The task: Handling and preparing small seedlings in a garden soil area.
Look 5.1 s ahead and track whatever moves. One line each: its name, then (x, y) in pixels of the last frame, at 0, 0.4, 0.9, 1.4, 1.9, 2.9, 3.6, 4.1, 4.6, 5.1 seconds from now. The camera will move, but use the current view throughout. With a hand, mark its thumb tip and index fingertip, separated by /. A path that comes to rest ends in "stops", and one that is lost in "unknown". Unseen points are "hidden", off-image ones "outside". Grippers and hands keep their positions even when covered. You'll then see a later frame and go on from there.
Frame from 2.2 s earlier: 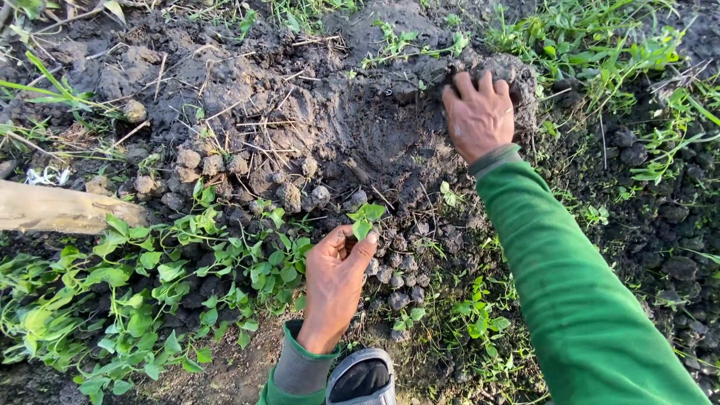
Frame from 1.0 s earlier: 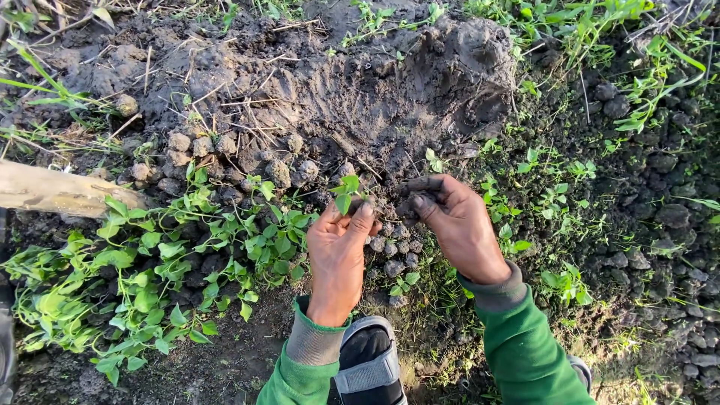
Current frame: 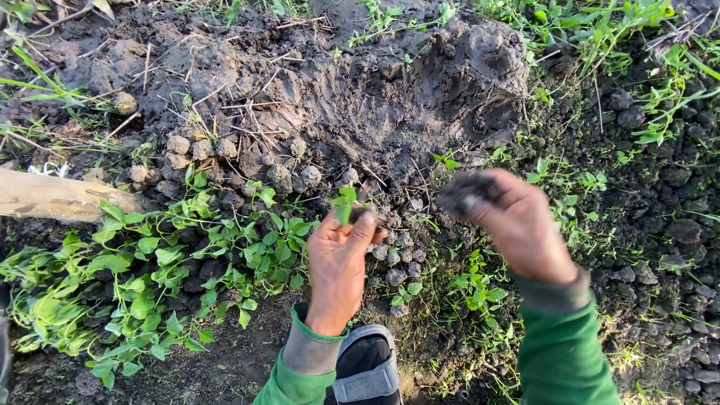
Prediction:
small broad-leaved seedling: (344, 204) (358, 234) (381, 241) (394, 207) (412, 203) (399, 212) (400, 228) (377, 250) (369, 250) (350, 262)
dark mud clump: (461, 196) (410, 231) (421, 232) (435, 209) (442, 236) (425, 259) (423, 263) (420, 254) (407, 266) (390, 263)
left hand: (368, 217)/(376, 214) (386, 229)/(384, 221) (408, 242)/(400, 233) (423, 211)/(414, 205) (432, 258)/(431, 228) (407, 264)/(404, 249) (409, 282)/(404, 244) (422, 274)/(413, 244) (409, 275)/(406, 243) (391, 289)/(386, 256)
right hand: (469, 199)/(459, 180) (416, 262)/(402, 209) (415, 249)/(421, 215) (434, 225)/(435, 183) (442, 243)/(434, 218) (436, 287)/(427, 253) (438, 281)/(422, 236) (439, 264)/(420, 249) (439, 269)/(407, 263) (409, 268)/(391, 254)

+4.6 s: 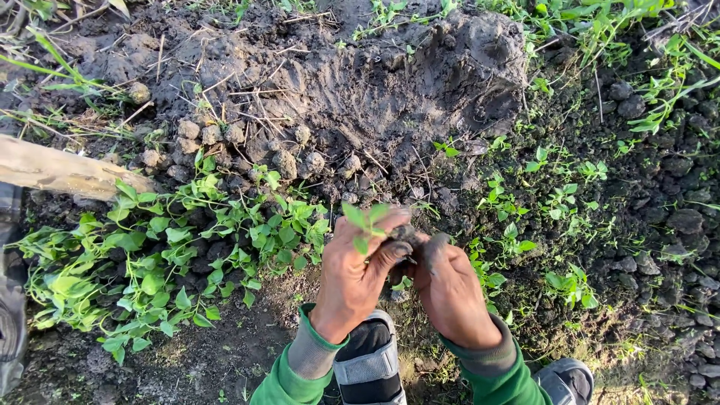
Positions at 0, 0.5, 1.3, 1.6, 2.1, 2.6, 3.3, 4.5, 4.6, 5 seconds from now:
small broad-leaved seedling: (368, 225) (350, 236) (218, 357) (179, 342) (148, 333) (191, 312) hidden hidden hidden hidden
small green seedling: (447, 147) (447, 147) (447, 147) (447, 147) (447, 147) (447, 147) (434, 136) (347, 167) stops
dark mud clump: (405, 241) (388, 237) (223, 340) (200, 341) (166, 342) hidden hidden hidden hidden hidden
left hand: (406, 247)/(403, 216) (388, 260)/(384, 229) (232, 336)/(217, 330) (193, 325)/(180, 330) (179, 324)/(161, 325) (209, 331)/(189, 341) (371, 237)/(352, 216) (352, 175)/(352, 169) stops
right hand: (436, 246)/(405, 241) (407, 244)/(390, 231) (310, 282)/(304, 241) (295, 295)/(286, 265) (316, 286)/(305, 262) (419, 216)/(415, 198) (449, 140)/(452, 134) (445, 82)/(446, 75) (450, 74)/(451, 59) (432, 51)/(432, 22)

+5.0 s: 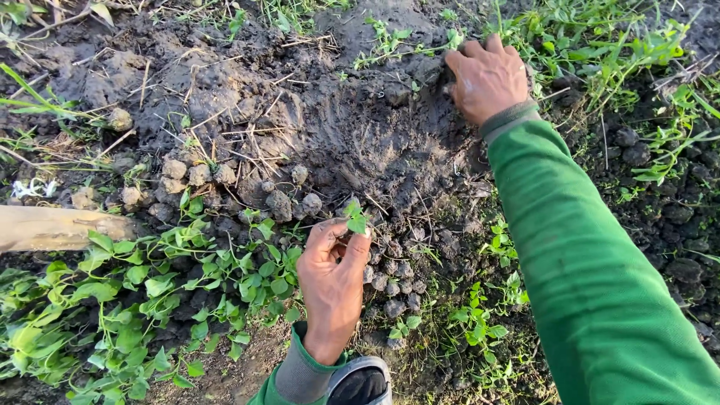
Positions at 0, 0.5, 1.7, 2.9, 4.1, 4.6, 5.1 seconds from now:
small green seedling: (356, 217) (341, 227) (374, 267) (366, 270) (260, 363) outside (142, 394)
dark mud clump: (464, 54) (459, 104) (417, 278) (406, 282) (289, 365) (267, 397) (162, 397)
left hand: (366, 236)/(365, 223) (354, 244)/(355, 233) (388, 274)/(389, 259) (393, 287)/(388, 257) (280, 387)/(274, 349) (279, 402)/(258, 377) (171, 372)/(155, 372)
right hand: (450, 88)/(453, 58) (448, 116)/(454, 89) (415, 313)/(408, 245) (413, 310)/(411, 270) (300, 384)/(293, 364) outside/(279, 384) (324, 368)/(314, 356)

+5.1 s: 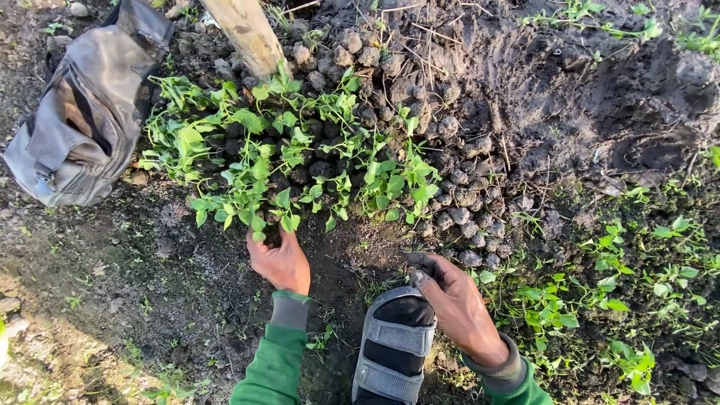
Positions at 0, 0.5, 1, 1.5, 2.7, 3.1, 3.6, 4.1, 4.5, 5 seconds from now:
small green seedling: (260, 224) (262, 216) (278, 208) hidden hidden hidden hidden hidden hidden hidden
left hand: (285, 220)/(273, 213) (284, 218)/(270, 216) (289, 222)/(272, 218) (376, 270)/(351, 251) (528, 237)/(563, 225) (507, 291)/(533, 288) (426, 275)/(462, 264) (631, 371)/(645, 366) (636, 378)/(641, 366) (631, 369)/(643, 360)
right hand: (417, 277)/(407, 266) (415, 277)/(406, 265) (424, 276)/(416, 267) (641, 244)/(631, 222) outside outside outside outside outside outside

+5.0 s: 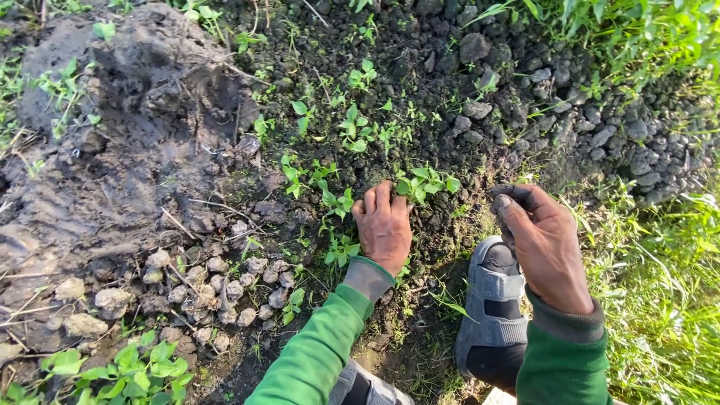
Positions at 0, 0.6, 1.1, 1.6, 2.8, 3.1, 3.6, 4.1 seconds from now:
long-stemmed seedling: (403, 188) (260, 228) (45, 363) (43, 370) outside outside outside outside
dark mud clump: hidden hidden hidden (159, 119) (159, 304) (149, 340) (142, 369) (129, 379)
left hand: (408, 205)/(401, 192) (295, 236)/(296, 227) (97, 349)/(97, 341) (101, 350)/(101, 344) (94, 398)/(100, 381) outside/(92, 394) outside/(89, 398) outside/(94, 389)
right hand: (503, 201)/(494, 196) (417, 182)/(406, 169) (179, 159)/(148, 128) (181, 147)/(156, 117) (166, 300)/(157, 292) (160, 334)/(145, 325) (158, 379)/(122, 350) (150, 362)/(150, 361)

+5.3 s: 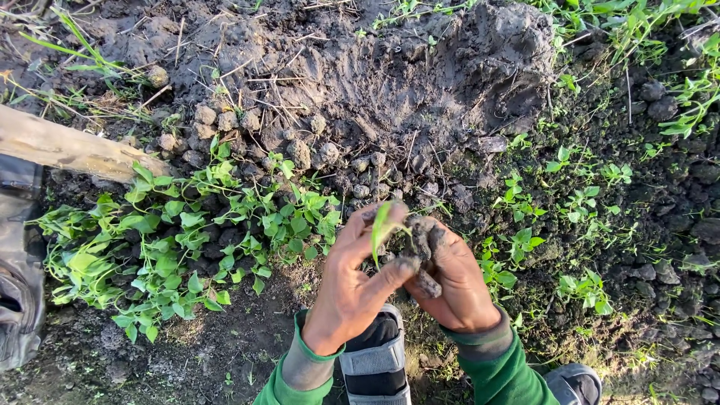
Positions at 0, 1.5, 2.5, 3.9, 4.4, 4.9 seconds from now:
long-stemmed seedling: (382, 225) (424, 248) (215, 300) hidden hidden hidden
dark mud clump: (414, 242) (390, 246) (226, 314) hidden hidden hidden
left hand: (413, 265)/(402, 207) (400, 272)/(383, 223) (237, 291)/(225, 294) (377, 304)/(359, 282) (462, 202)/(484, 169) (462, 206)/(474, 172)
right hand: (435, 232)/(414, 228) (406, 245)/(392, 237) (367, 230)/(352, 221) (448, 229)/(436, 206) outside outside

